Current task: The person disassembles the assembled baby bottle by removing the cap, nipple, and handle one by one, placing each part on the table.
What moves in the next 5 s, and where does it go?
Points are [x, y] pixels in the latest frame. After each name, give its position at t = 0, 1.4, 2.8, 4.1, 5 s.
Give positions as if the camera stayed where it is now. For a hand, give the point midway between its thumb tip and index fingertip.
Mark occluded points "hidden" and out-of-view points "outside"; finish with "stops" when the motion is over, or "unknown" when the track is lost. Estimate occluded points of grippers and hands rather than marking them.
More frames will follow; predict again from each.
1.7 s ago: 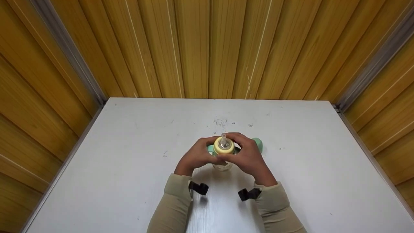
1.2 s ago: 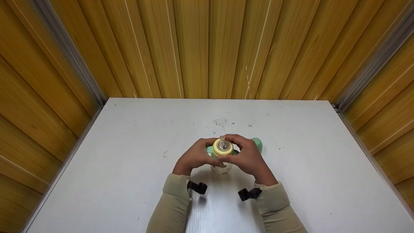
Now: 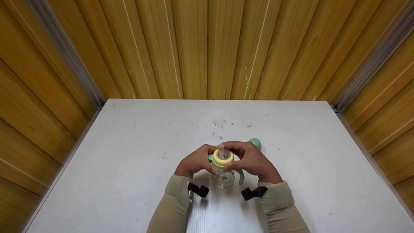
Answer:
clear baby bottle with green handles: [223, 176] [224, 176] [225, 157] [226, 160] [228, 161]
yellow collar with clear nipple: [223, 157] [226, 155] [230, 141] stops
left hand: [227, 169] [230, 167] [234, 146] [237, 153] [238, 154]
right hand: [226, 160] [233, 158] [228, 143] stops

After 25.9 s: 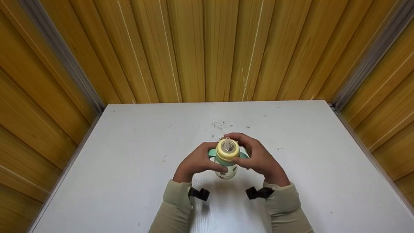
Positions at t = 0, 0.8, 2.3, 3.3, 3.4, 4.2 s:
clear baby bottle with green handles: [226, 167] [226, 176] [222, 156] [225, 159] [225, 159] [225, 163]
yellow collar with clear nipple: [228, 148] [229, 156] [223, 138] [228, 140] stops
left hand: [233, 162] [231, 171] [230, 149] [234, 152] [234, 152] [234, 157]
right hand: [232, 151] [233, 157] [234, 141] [231, 143] stops

